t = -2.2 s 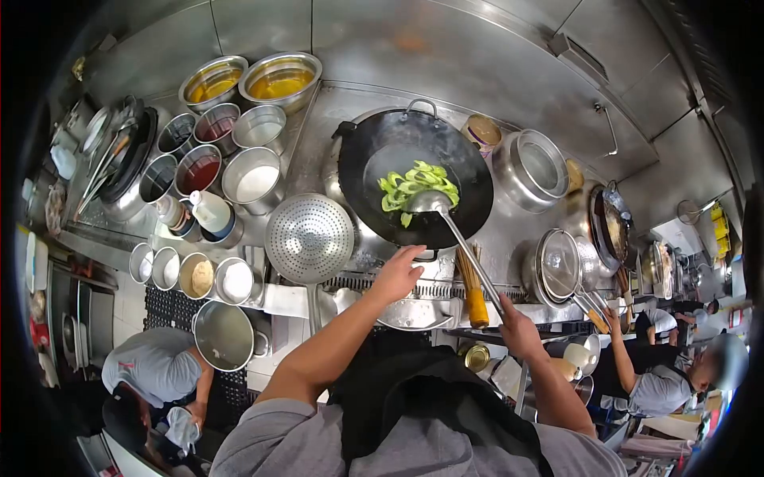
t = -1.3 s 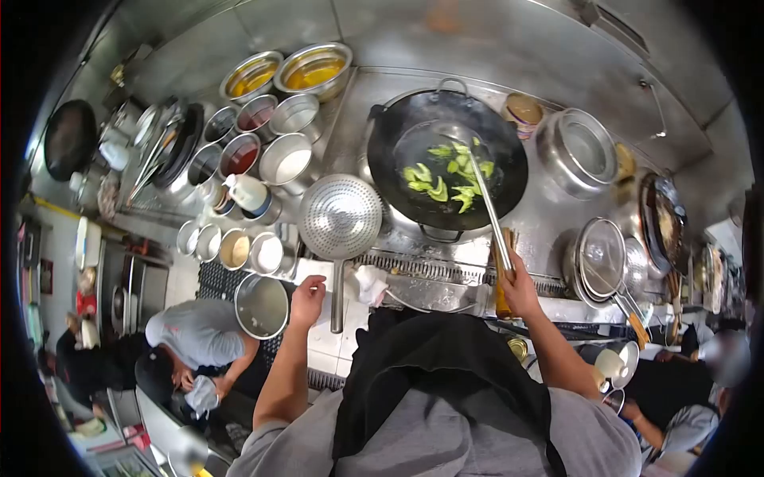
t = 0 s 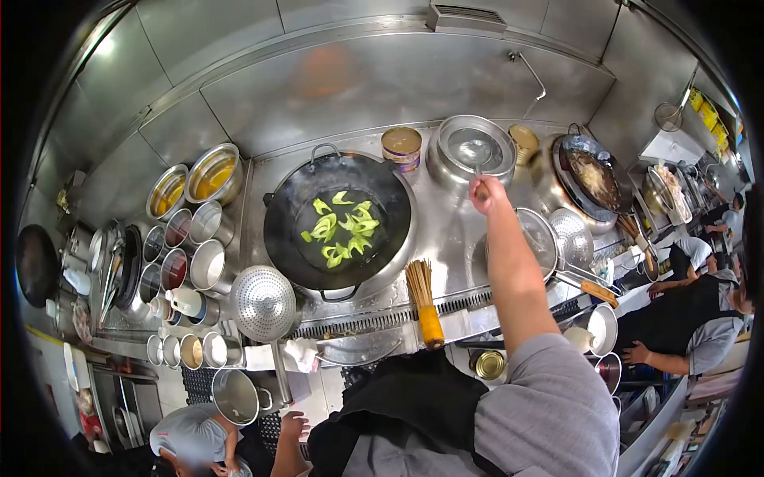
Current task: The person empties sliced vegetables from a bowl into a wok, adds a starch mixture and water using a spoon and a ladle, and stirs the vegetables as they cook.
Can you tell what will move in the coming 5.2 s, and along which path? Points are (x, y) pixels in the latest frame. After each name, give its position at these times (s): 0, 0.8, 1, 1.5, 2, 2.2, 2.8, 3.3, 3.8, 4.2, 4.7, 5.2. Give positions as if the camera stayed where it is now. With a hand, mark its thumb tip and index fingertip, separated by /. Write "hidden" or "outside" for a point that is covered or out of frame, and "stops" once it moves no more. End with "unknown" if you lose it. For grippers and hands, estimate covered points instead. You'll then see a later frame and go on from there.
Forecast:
long steel ladle with wooden grip: (479, 171) (502, 197) (511, 191) (490, 174) (487, 171) (491, 181) (470, 293) (460, 311) (452, 272) (453, 275) (453, 303) (452, 308)
left hand: (303, 421)/(302, 413) (306, 404)/(307, 398) (313, 409)/(315, 402) (333, 429)/(332, 420) (316, 437)/(312, 429) (322, 420)/(320, 410) (321, 417)/(325, 409) (372, 393)/(369, 390) (444, 336)/(428, 315) (437, 335)/(426, 313) (436, 355)/(431, 336) (320, 380)/(310, 371)
right hand: (478, 177)/(480, 180) (510, 234)/(511, 216) (514, 234)/(519, 211) (485, 194)/(487, 188) (503, 181)/(504, 184) (508, 205)/(508, 210) (471, 349)/(479, 322) (468, 380)/(477, 350) (457, 319)/(464, 309) (462, 322)/(466, 312) (458, 357)/(469, 333) (480, 429)/(480, 416)

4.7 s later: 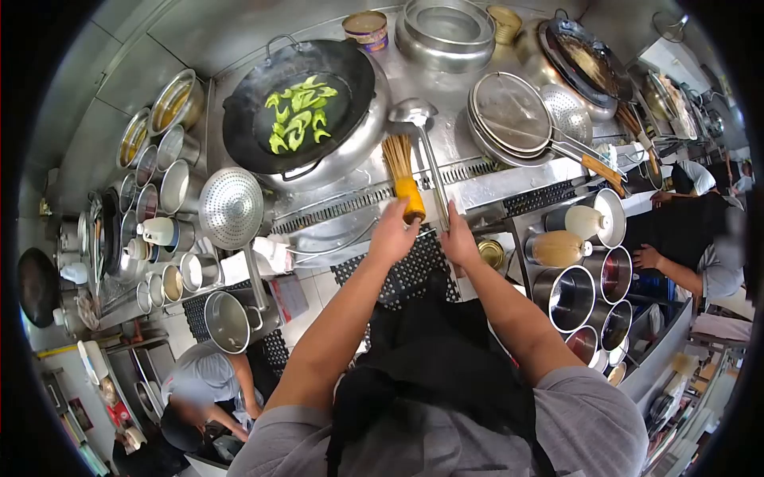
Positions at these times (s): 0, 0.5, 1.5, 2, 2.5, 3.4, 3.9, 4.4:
white towel: (334, 238) (334, 238) (341, 276) (341, 261) (344, 267) (364, 277) (365, 278) (347, 267)
left hand: (415, 227)/(407, 204) (300, 282)/(291, 275) (326, 347)/(326, 339) (326, 319)/(323, 312) (311, 336)/(312, 328) (368, 330)/(376, 321) (370, 304)/(377, 294) (315, 303)/(336, 291)
right hand: (445, 233)/(455, 203) (479, 324)/(478, 308) (430, 294)/(418, 278) (427, 309)/(422, 295) (472, 341)/(473, 334) (374, 354)/(380, 345) (346, 300)/(343, 299) (331, 316)/(327, 302)

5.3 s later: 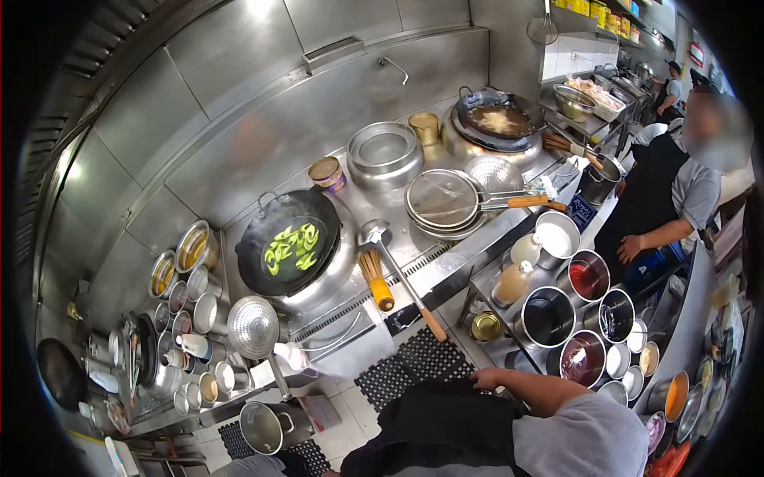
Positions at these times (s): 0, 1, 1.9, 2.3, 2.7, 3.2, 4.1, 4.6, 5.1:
left hand: (348, 458)/(347, 456) (350, 423)/(350, 415) (204, 379)/(194, 372) (211, 376)/(201, 371) (204, 371)/(194, 366) (188, 369)/(180, 365) (324, 399)/(327, 393) (330, 381)/(318, 369) (359, 388)/(361, 394)
right hand: (473, 391)/(467, 384) (416, 387)/(429, 387) (309, 453)/(290, 459) (329, 442)/(312, 450) (315, 432)/(298, 439) (313, 414)/(297, 421) (463, 383)/(462, 384) (486, 368)/(485, 368) (492, 376)/(492, 376)

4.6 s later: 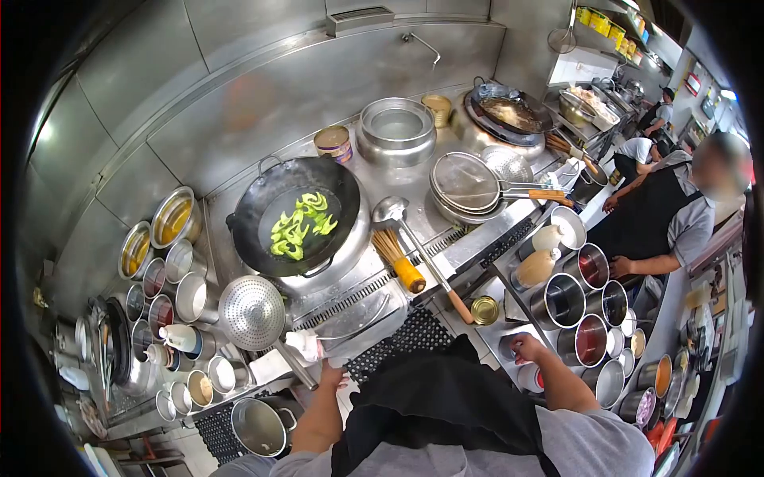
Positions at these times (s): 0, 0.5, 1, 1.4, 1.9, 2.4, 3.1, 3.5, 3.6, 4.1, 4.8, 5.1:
white towel: (362, 330) (368, 343) (377, 344) (366, 343) (368, 328) stops
left hand: (347, 372)/(328, 358) (384, 377)/(384, 383) (371, 384)/(365, 395) (366, 399)/(359, 393) (332, 299)/(327, 282) (336, 294)/(327, 280) (362, 394)/(351, 388) (345, 365)/(328, 359) (341, 371)/(331, 367) (279, 392)/(291, 383) (334, 393)/(338, 388) (339, 379)/(340, 373)
right hand: (514, 349)/(511, 348) (520, 356)/(519, 356) (508, 351)/(507, 353) (500, 347)/(499, 349) (491, 357)/(491, 358) (500, 355)/(499, 357) (499, 359)/(499, 358) (511, 398)/(510, 399) (510, 402)/(509, 402) (491, 401)/(491, 403) (489, 386)/(486, 386) (488, 362)/(483, 348)

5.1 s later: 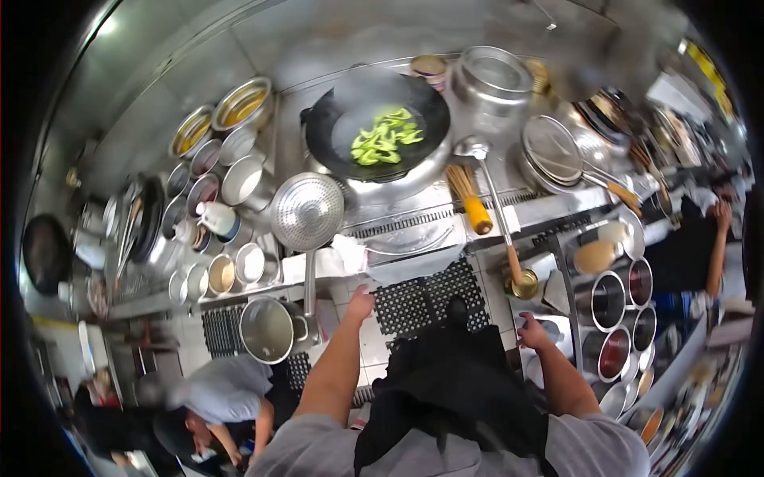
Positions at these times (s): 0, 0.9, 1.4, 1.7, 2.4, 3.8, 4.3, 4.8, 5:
long steel ladle with wooden grip: (498, 206) (483, 164) (438, 156) (419, 139) (511, 214) (501, 222) stops
left hand: (372, 299)/(374, 294) (403, 175)/(401, 176) (419, 259)/(422, 250) (404, 319)/(403, 317) (392, 339)/(396, 329) (368, 334)/(366, 325) (393, 331)/(389, 322) (377, 398)/(375, 401) (394, 403)/(394, 397)
right hand: (521, 332)/(521, 316) (552, 235)/(543, 200) (500, 201)/(483, 170) (468, 179)/(457, 150) (527, 279)/(533, 273) (542, 332)/(542, 334) (550, 385)/(541, 383) (533, 325)/(533, 326) (530, 325)/(533, 326)

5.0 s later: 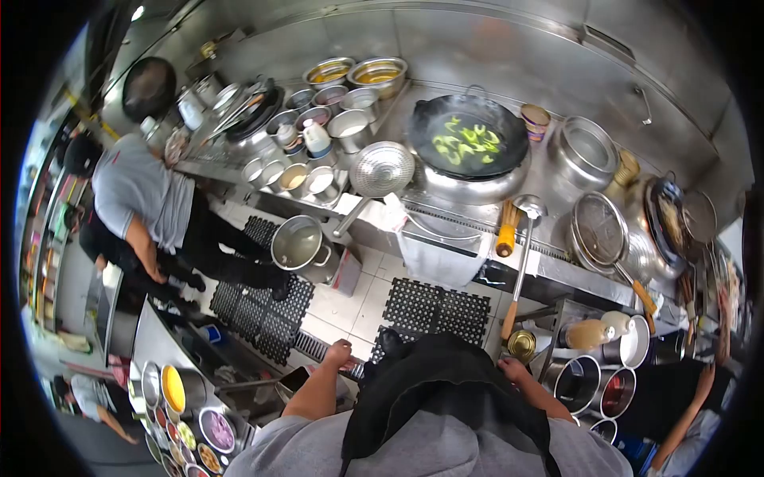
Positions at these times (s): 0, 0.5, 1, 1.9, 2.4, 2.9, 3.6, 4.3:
left hand: (348, 348)/(352, 345) (348, 349)/(352, 345) (335, 342)/(338, 334) (341, 291)/(339, 297) (340, 290)/(347, 285) (333, 302)/(337, 299) (336, 298)/(345, 294) (449, 275)/(459, 292)
right hand: (498, 362)/(500, 367) (506, 360)/(500, 360) (482, 314)/(478, 315) (513, 340)/(510, 347) (510, 333)/(507, 334) (505, 342)/(504, 342) (519, 325)/(519, 320) (465, 379)/(475, 373)

